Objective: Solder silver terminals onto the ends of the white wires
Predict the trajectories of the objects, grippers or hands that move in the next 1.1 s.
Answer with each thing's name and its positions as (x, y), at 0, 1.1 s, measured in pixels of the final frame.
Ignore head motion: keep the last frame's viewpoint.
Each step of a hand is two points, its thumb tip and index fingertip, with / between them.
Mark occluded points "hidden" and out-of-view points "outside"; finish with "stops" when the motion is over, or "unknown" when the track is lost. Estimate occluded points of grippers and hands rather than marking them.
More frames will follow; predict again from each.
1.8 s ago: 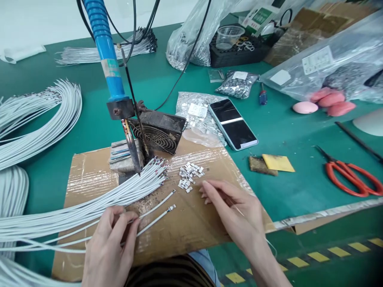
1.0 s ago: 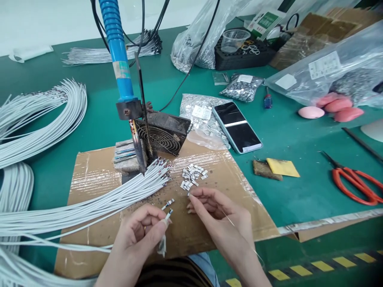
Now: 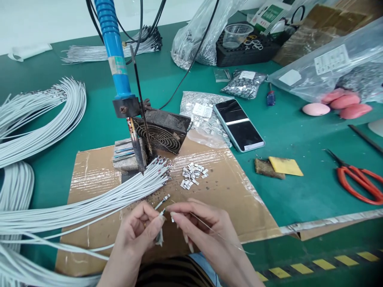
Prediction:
white wire: (156, 220) (154, 230)
thin solder wire: (211, 229) (203, 228)
left hand: (166, 210)/(158, 227) (170, 220)/(164, 237)
right hand: (171, 213)/(166, 214) (168, 219)/(162, 225)

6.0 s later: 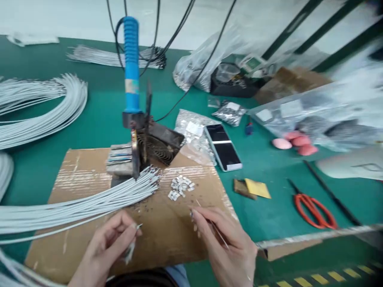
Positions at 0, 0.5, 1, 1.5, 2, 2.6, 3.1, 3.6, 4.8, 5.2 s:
white wire: (129, 232) (122, 240) (122, 241) (122, 246) (127, 241) (123, 244) (123, 236) (125, 236) (127, 234) (128, 230)
small silver terminal: (191, 213) (141, 235) (139, 236) (143, 241) (140, 235) (143, 232) (155, 223) (145, 228) (148, 224) (147, 222)
thin solder wire: (217, 231) (171, 246) (170, 244) (173, 243) (169, 251) (158, 227) (186, 232) (177, 237) (183, 232) (180, 228)
left hand: (135, 222)/(131, 240) (136, 227)/(132, 246) (138, 228)/(133, 248) (141, 231)/(134, 253) (140, 223)/(138, 247) (147, 224)/(139, 238) (146, 218)/(135, 231) (145, 219)/(136, 233) (147, 224)/(139, 232) (147, 222)/(141, 229)
right hand: (193, 214)/(187, 213) (141, 231)/(135, 230) (135, 231)/(135, 233) (141, 237)/(135, 243) (140, 230)/(135, 234) (152, 237)/(138, 237) (157, 218)/(150, 214) (146, 229)/(141, 228) (150, 218)/(147, 219) (148, 218)/(144, 216)

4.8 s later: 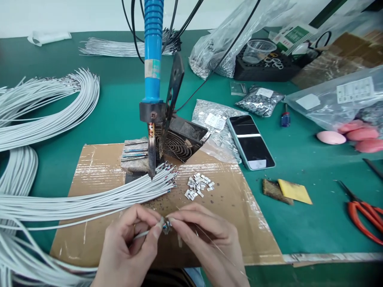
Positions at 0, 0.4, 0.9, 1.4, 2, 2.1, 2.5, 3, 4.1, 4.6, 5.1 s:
white wire: (145, 233) (147, 229) (146, 226) (145, 215) (138, 198) (137, 196) (137, 193) (137, 191) (135, 187) stops
small silver terminal: (168, 226) (166, 223) (166, 222) (167, 210) (158, 189) (157, 188) (156, 184) (156, 182) (155, 179) stops
thin solder wire: (209, 239) (206, 235) (204, 234) (190, 211) (182, 215) (181, 213) (181, 206) (180, 205) (179, 201) stops
left hand: (166, 225)/(158, 232) (166, 223)/(160, 229) (167, 222)/(159, 228) (162, 210)/(157, 217) (154, 192)/(149, 198) (153, 190)/(149, 197) (152, 186)/(148, 193) (153, 185)/(149, 189) (149, 179)/(147, 183) stops
right hand: (170, 219)/(167, 220) (167, 219)/(164, 216) (167, 220)/(163, 213) (192, 205)/(177, 194) (172, 199)/(175, 215) (170, 198)/(174, 212) (170, 194)/(173, 208) (171, 191)/(174, 204) (169, 187)/(171, 201) stops

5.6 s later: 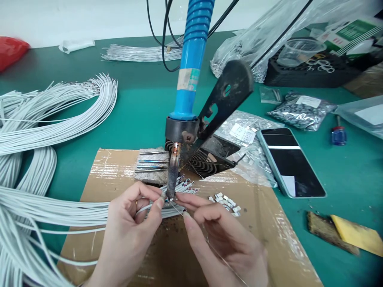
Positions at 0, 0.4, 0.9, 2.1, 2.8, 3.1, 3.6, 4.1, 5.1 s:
white wire: (148, 206) (148, 206) (148, 208) (149, 209) (150, 209) (150, 209) (150, 209) (151, 209) (150, 222)
small silver terminal: (171, 200) (171, 200) (171, 201) (172, 201) (173, 202) (173, 202) (173, 203) (173, 203) (175, 214)
thin solder wire: (203, 236) (203, 236) (204, 238) (204, 236) (205, 239) (205, 239) (205, 242) (205, 243) (215, 251)
left hand: (166, 201)/(163, 205) (166, 199)/(163, 205) (167, 201)/(163, 206) (167, 202)/(165, 208) (167, 204)/(163, 208) (166, 203)/(164, 209) (166, 203)/(163, 209) (166, 202)/(164, 208) (170, 214)/(164, 221)
right hand: (186, 212)/(190, 232) (186, 212)/(190, 232) (185, 212)/(188, 232) (183, 212)/(186, 228) (183, 212)/(184, 227) (183, 212)/(184, 225) (181, 212)/(182, 226) (180, 212)/(181, 224) (189, 209)/(183, 217)

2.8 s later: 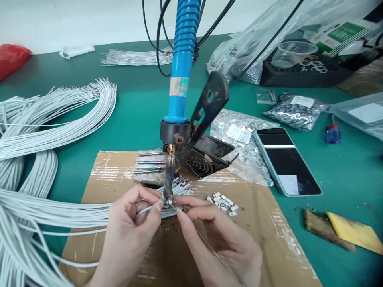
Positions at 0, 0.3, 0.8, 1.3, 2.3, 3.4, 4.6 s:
white wire: (148, 208) (148, 208) (148, 208) (148, 208) (148, 220) (165, 251) outside
small silver terminal: (170, 202) (170, 202) (170, 202) (171, 202) (173, 213) (179, 240) outside
thin solder wire: (201, 237) (201, 237) (201, 239) (201, 241) (211, 248) (209, 256) (271, 283)
left hand: (165, 203)/(161, 208) (164, 203)/(162, 208) (164, 203)/(161, 209) (164, 202)/(162, 208) (168, 214)/(162, 220) (183, 249)/(166, 251) outside
right hand: (181, 212)/(181, 225) (181, 212)/(181, 224) (179, 212)/(179, 224) (178, 211)/(178, 223) (187, 208)/(181, 216) (178, 220)/(179, 240) (222, 217)/(219, 217)

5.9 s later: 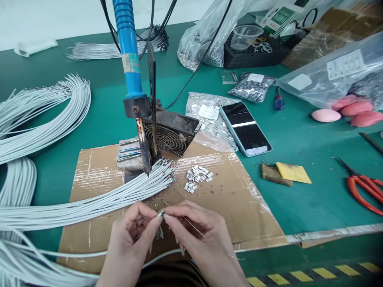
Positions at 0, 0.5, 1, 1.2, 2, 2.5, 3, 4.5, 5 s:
white wire: (148, 226) (145, 232) (156, 233) (154, 229) (147, 221) (142, 225) (147, 231) (143, 229) (143, 229)
small silver terminal: (164, 215) (164, 215) (166, 227) (165, 220) (159, 217) (162, 220) (172, 231) (163, 219) (163, 218)
thin solder wire: (197, 230) (195, 230) (200, 239) (193, 230) (183, 233) (194, 225) (200, 228) (197, 230) (196, 229)
left hand: (168, 213)/(158, 227) (165, 217)/(161, 228) (155, 227)/(165, 242) (161, 217)/(158, 235) (157, 208)/(151, 220) (164, 214)/(157, 219) (172, 224)/(163, 229) (168, 210)/(157, 222) (165, 209)/(157, 222)
right hand: (164, 215)/(157, 217) (165, 215)/(160, 227) (174, 226)/(167, 242) (168, 220)/(162, 233) (165, 220)/(155, 221) (161, 217)/(153, 216) (161, 231)/(166, 235) (157, 216)/(158, 220) (161, 213)/(159, 216)

